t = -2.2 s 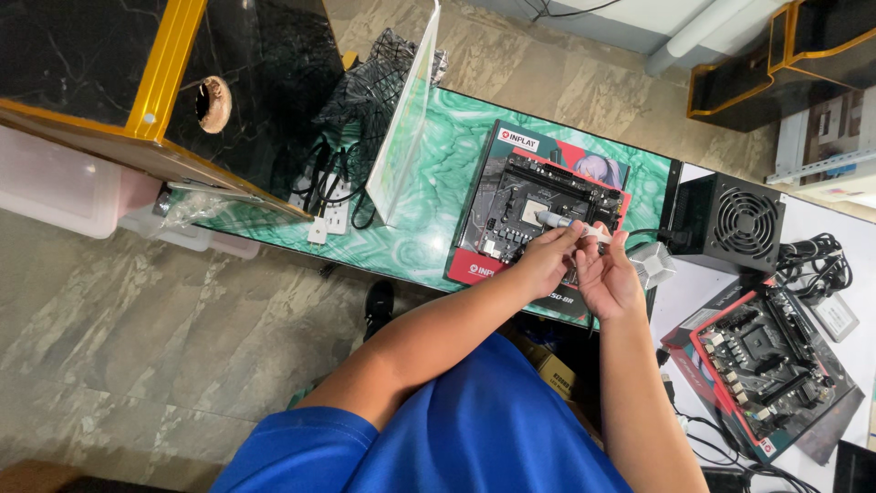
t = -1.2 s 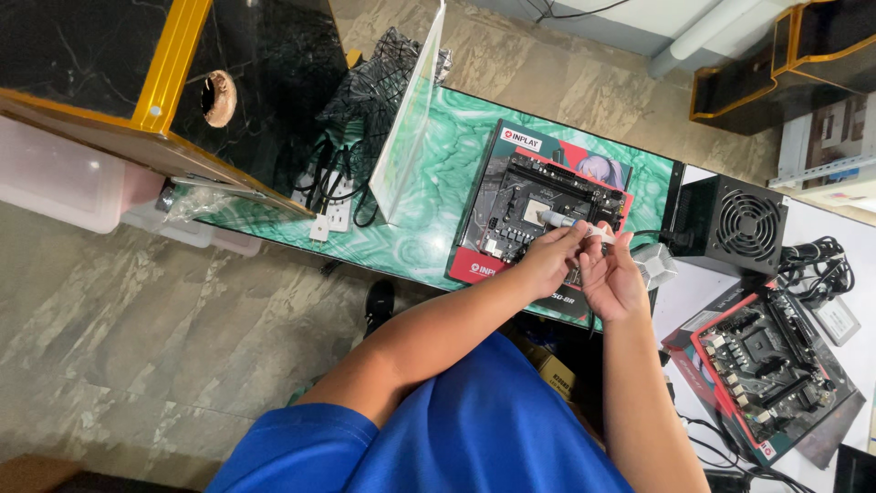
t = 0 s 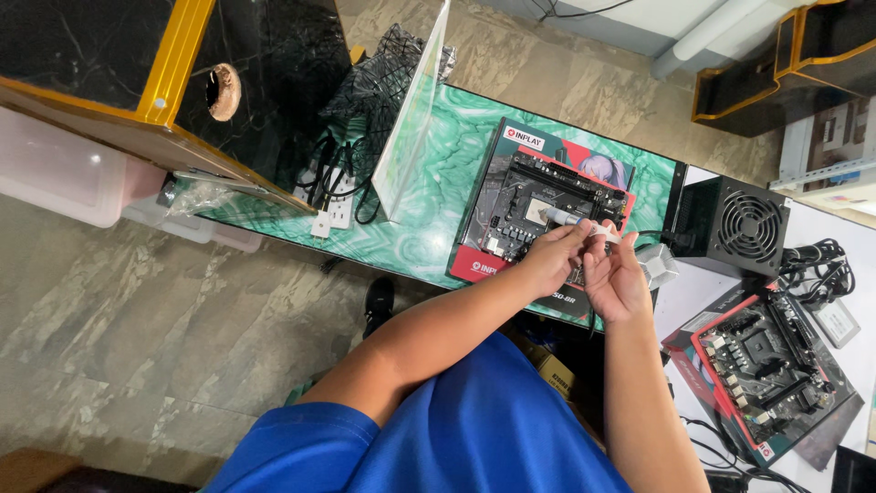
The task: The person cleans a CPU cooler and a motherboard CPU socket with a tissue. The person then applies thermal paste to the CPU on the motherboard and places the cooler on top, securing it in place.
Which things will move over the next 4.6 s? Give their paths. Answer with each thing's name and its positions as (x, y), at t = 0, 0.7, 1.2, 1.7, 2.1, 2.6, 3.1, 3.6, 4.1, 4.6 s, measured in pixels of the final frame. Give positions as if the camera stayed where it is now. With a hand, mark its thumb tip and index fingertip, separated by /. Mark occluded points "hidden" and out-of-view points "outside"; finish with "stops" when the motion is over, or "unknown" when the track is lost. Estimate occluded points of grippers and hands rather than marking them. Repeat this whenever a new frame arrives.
thermal paste syringe with blue label: (578, 223) (575, 223) (574, 225) (574, 227) (587, 223) (591, 226) (597, 227) (595, 225) (587, 233) (530, 257)
left hand: (585, 220)/(600, 225) (582, 220)/(596, 226) (580, 220)/(595, 226) (578, 223)/(591, 229) (562, 232)/(571, 236) (518, 204)/(523, 198) (533, 199)/(541, 193) (539, 201)/(547, 194) (535, 203)/(540, 201) (482, 221)/(487, 219)
right hand: (638, 228)/(608, 218) (633, 227)/(603, 217) (631, 228)/(602, 218) (630, 230)/(601, 220) (648, 228)/(619, 217) (657, 239)/(625, 228) (662, 241)/(630, 228) (661, 240)/(629, 226) (644, 244)/(611, 231) (548, 280)/(550, 278)

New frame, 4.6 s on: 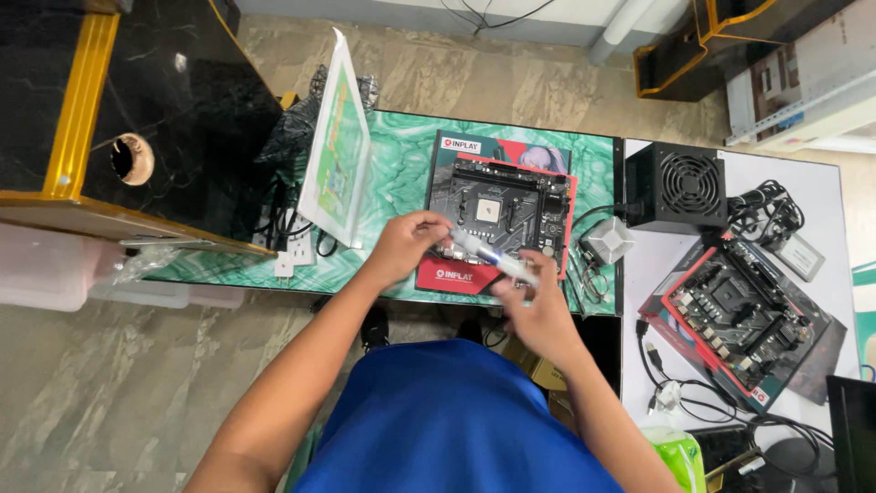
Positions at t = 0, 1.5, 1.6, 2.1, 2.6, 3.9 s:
thermal paste syringe with blue label: (490, 255) (451, 265) (449, 271) (368, 293) (313, 243) (315, 249)
CPU cooler with black fan and aluminum heatsink: (606, 242) (606, 242) (606, 242) (606, 242) (606, 242) (627, 231)
left hand: (443, 230)/(449, 227) (424, 237)/(430, 236) (421, 238)/(428, 237) (370, 290)/(374, 290) (322, 243)/(301, 234) (565, 246)/(542, 214)
right hand: (515, 274)/(518, 272) (482, 268)/(473, 293) (479, 270)/(464, 296) (411, 304)/(413, 311) (443, 304)/(437, 314) (600, 266)/(637, 216)

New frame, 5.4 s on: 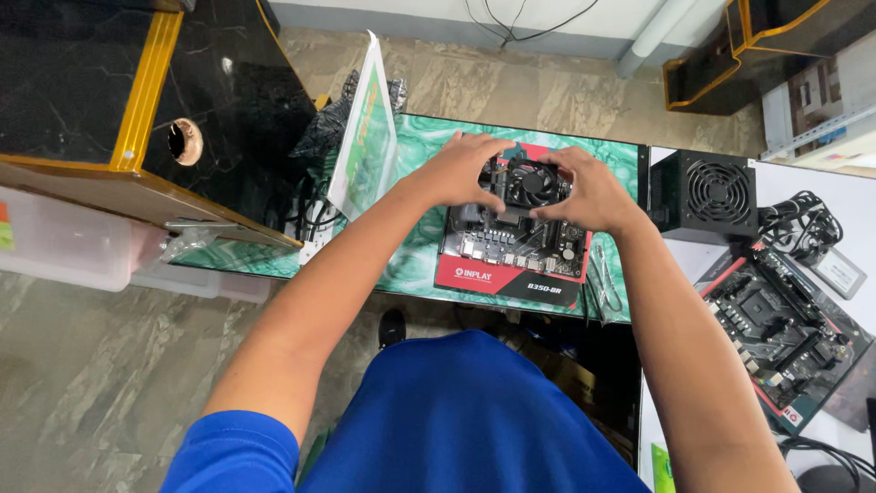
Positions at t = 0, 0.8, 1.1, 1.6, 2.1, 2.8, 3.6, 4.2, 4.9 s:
CPU cooler with black fan and aluminum heatsink: (528, 185) (513, 195) (511, 197) (511, 199) (504, 201) stops
left hand: (496, 212)/(511, 144) (487, 222)/(501, 173) (486, 223)/(501, 175) (485, 226)/(500, 176) (486, 232)/(510, 172) (473, 213)/(472, 195) (475, 204)/(474, 194) (473, 206)/(473, 196) (482, 209)/(483, 196)
right hand: (535, 218)/(542, 159) (519, 227)/(528, 177) (518, 229)/(527, 180) (514, 232)/(523, 180) (540, 222)/(541, 204) (530, 221)/(530, 210) (531, 219)/(531, 211) (530, 221)/(531, 212) (502, 202)/(503, 189)

